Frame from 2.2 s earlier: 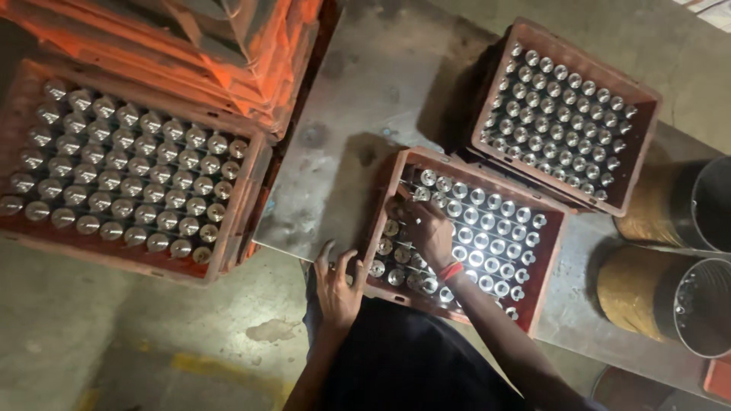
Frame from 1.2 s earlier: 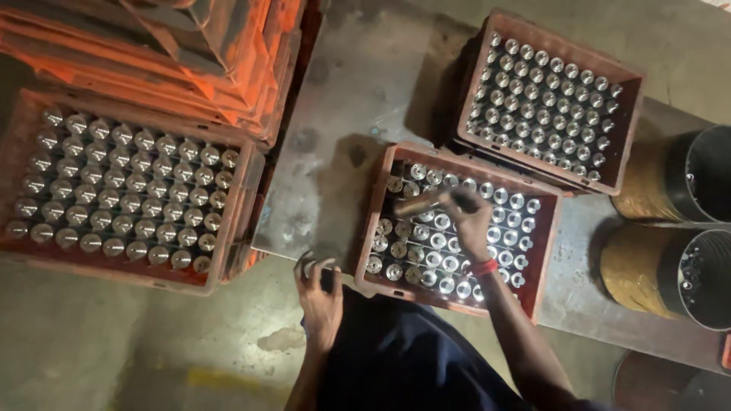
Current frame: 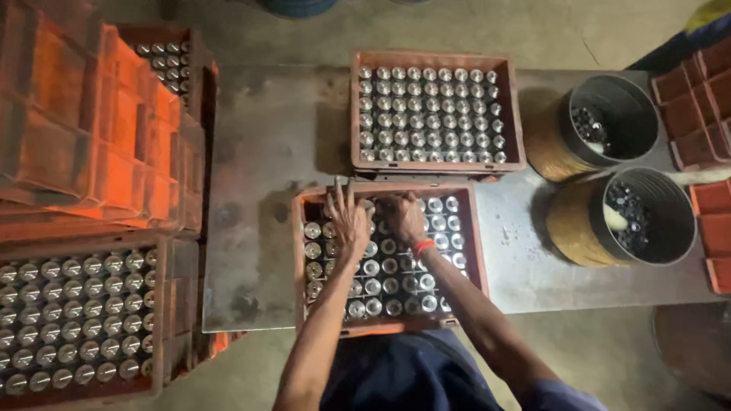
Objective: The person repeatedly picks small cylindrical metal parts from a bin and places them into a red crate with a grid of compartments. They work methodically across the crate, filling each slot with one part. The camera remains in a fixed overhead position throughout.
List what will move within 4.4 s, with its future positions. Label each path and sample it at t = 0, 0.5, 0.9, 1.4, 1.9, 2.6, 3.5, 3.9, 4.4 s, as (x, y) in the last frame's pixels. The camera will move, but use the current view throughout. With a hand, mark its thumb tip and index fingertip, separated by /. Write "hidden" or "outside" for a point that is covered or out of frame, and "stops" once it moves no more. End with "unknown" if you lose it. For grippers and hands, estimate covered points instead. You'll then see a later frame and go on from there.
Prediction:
shiny metal cylinder: hidden hidden (365, 226) (366, 249) (367, 226) stops
shiny metal cylinder: hidden hidden (388, 225) (412, 245) (385, 225) stops
left hand: (375, 204)/(363, 190) (372, 217)/(362, 206) (372, 232)/(359, 218) (371, 233)/(358, 222) (375, 252)/(361, 239) (371, 269)/(371, 249) (374, 288)/(365, 267) (376, 291)/(367, 278) (380, 300)/(368, 279)
right hand: (379, 207)/(376, 194) (392, 231)/(395, 207) (383, 234)/(383, 217) (400, 227)/(408, 221) (390, 255)/(389, 241) (404, 272)/(397, 249) (394, 290)/(401, 268) (393, 296)/(386, 282) (394, 302)/(402, 278)

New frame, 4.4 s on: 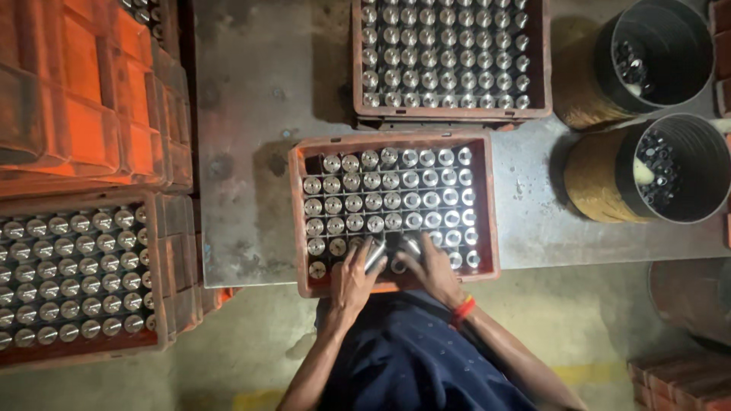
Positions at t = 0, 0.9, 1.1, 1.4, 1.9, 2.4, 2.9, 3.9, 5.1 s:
shiny metal cylinder: (410, 248) (394, 244) stops
shiny metal cylinder: (399, 265) (432, 255) (402, 263) stops
shiny metal cylinder: (409, 158) (409, 158) (409, 158) (409, 158) (406, 156) (402, 171) (408, 157) stops
left hand: (385, 257)/(372, 236) (364, 249)/(373, 252) (380, 284)/(376, 264) (377, 247)/(378, 238) (418, 150)/(404, 139) (412, 169)/(395, 154) (412, 175)/(397, 165) (410, 201)/(399, 193) (413, 222)/(400, 211)
right hand: (399, 258)/(407, 234) (445, 234)/(426, 236) (405, 276)/(402, 251) (417, 239)/(415, 226) (418, 156)/(417, 147) (429, 164)/(444, 145) (421, 190)/(419, 170) (429, 209)/(422, 193) (436, 228)/(435, 217)

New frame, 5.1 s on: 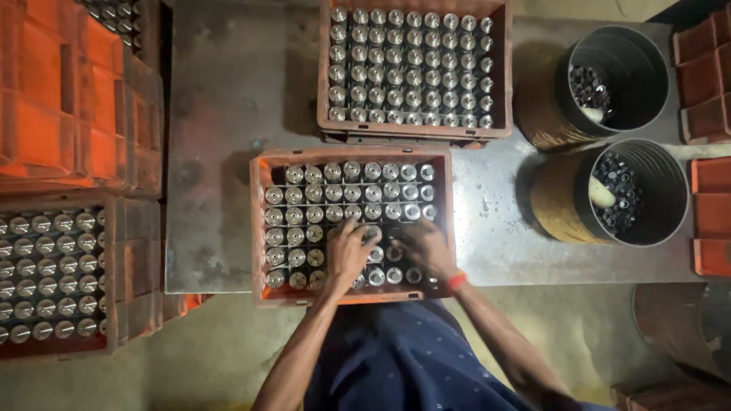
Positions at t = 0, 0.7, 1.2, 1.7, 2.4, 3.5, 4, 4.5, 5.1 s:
shiny metal cylinder: hidden (410, 254) (432, 255) (394, 250) (394, 250) hidden hidden hidden hidden
shiny metal cylinder: (394, 275) (394, 275) (394, 275) (394, 275) (428, 269) hidden hidden hidden hidden
shiny metal cylinder: hidden hidden hidden hidden hidden (426, 261) (457, 260) (432, 274) (432, 274)
left hand: (379, 235)/(368, 224) (375, 259)/(374, 250) (359, 249)/(361, 240) (375, 274)/(376, 263) (374, 261)/(374, 248) (404, 274)/(407, 263) (402, 255)/(399, 246) (409, 261)/(409, 254) (412, 262)/(400, 246)
right hand: (402, 242)/(401, 231) (413, 268)/(406, 246) (435, 251)/(437, 240) (414, 284)/(410, 264) (424, 261)/(424, 246) (436, 271)/(420, 254) (456, 255)/(449, 240) (445, 276)/(438, 253) (447, 261)/(448, 244)

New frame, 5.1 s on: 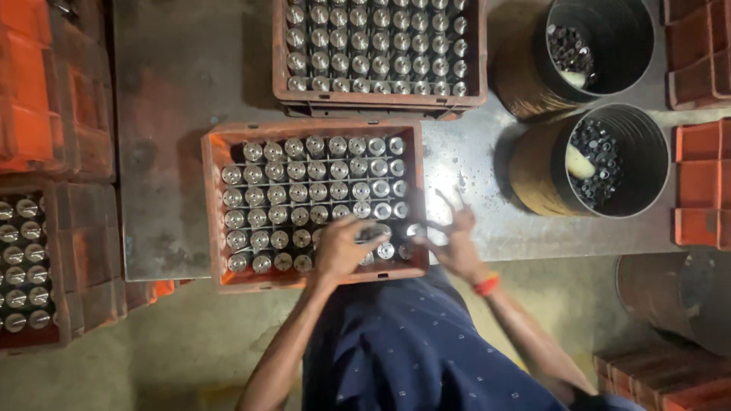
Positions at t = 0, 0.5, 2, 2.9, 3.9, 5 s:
left hand: (385, 241)/(374, 225) (381, 253)/(386, 230) (385, 196)/(367, 184) (375, 205)/(389, 187) (379, 182)/(375, 162) (379, 154)/(371, 134)
right hand: (420, 239)/(422, 221) (410, 255)/(402, 228) (415, 194)/(409, 175) (404, 213)/(402, 182) (398, 188)/(408, 159) (397, 169)/(401, 150)

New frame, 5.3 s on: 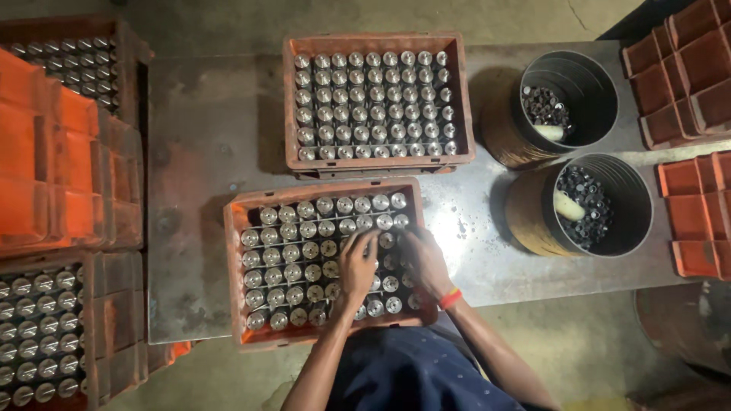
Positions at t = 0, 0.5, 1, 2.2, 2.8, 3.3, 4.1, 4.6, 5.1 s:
handful of small dark metal parts: hidden hidden hidden (528, 125) (532, 111) (521, 132) (283, 311) (292, 302) (288, 306)
left hand: (376, 239)/(379, 229) (312, 298)/(310, 291) (308, 289)/(302, 284) (307, 300)/(304, 296) (312, 301)/(305, 299) (336, 297)/(319, 292) (295, 302)/(305, 299) (300, 286)/(298, 277) (290, 287)/(289, 282)
right hand: (404, 245)/(397, 224) (396, 232)/(414, 198) (520, 135)/(555, 110) (496, 120)/(507, 116) (510, 98)/(522, 102) (526, 93)/(518, 106) (254, 327)/(253, 318) (265, 324)/(259, 310) (268, 323)/(267, 312)

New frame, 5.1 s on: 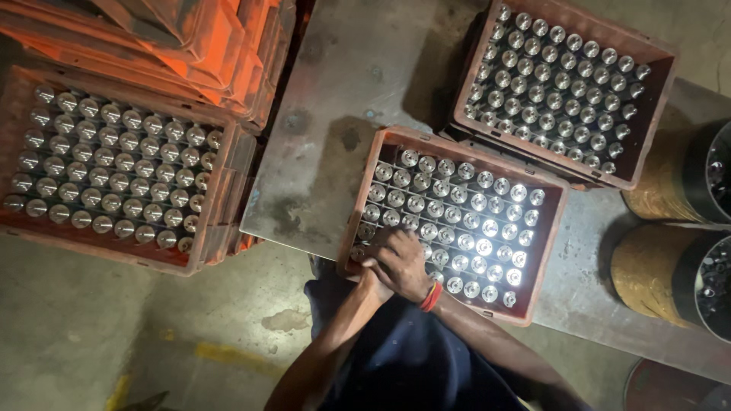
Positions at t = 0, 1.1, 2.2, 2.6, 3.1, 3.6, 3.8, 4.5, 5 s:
handful of small dark metal parts: (383, 251) (329, 257) (345, 246) (349, 238) (357, 236) (369, 225) (373, 230) (338, 243) (349, 255)
left hand: (380, 233)/(384, 229) (315, 241)/(326, 242) (335, 227)/(345, 222) (340, 220)/(353, 215) (344, 216)/(355, 218) (366, 212)/(369, 207) (366, 211)/(373, 213) (329, 224)/(339, 225) (339, 237)/(347, 232)
right hand: (368, 260)/(373, 250) (370, 262)/(364, 251) (390, 218)/(390, 206) (375, 214)/(376, 200) (387, 201)/(386, 195) (377, 214)/(376, 210) (386, 199)/(386, 187) (400, 212)/(393, 196) (401, 219)/(386, 202)

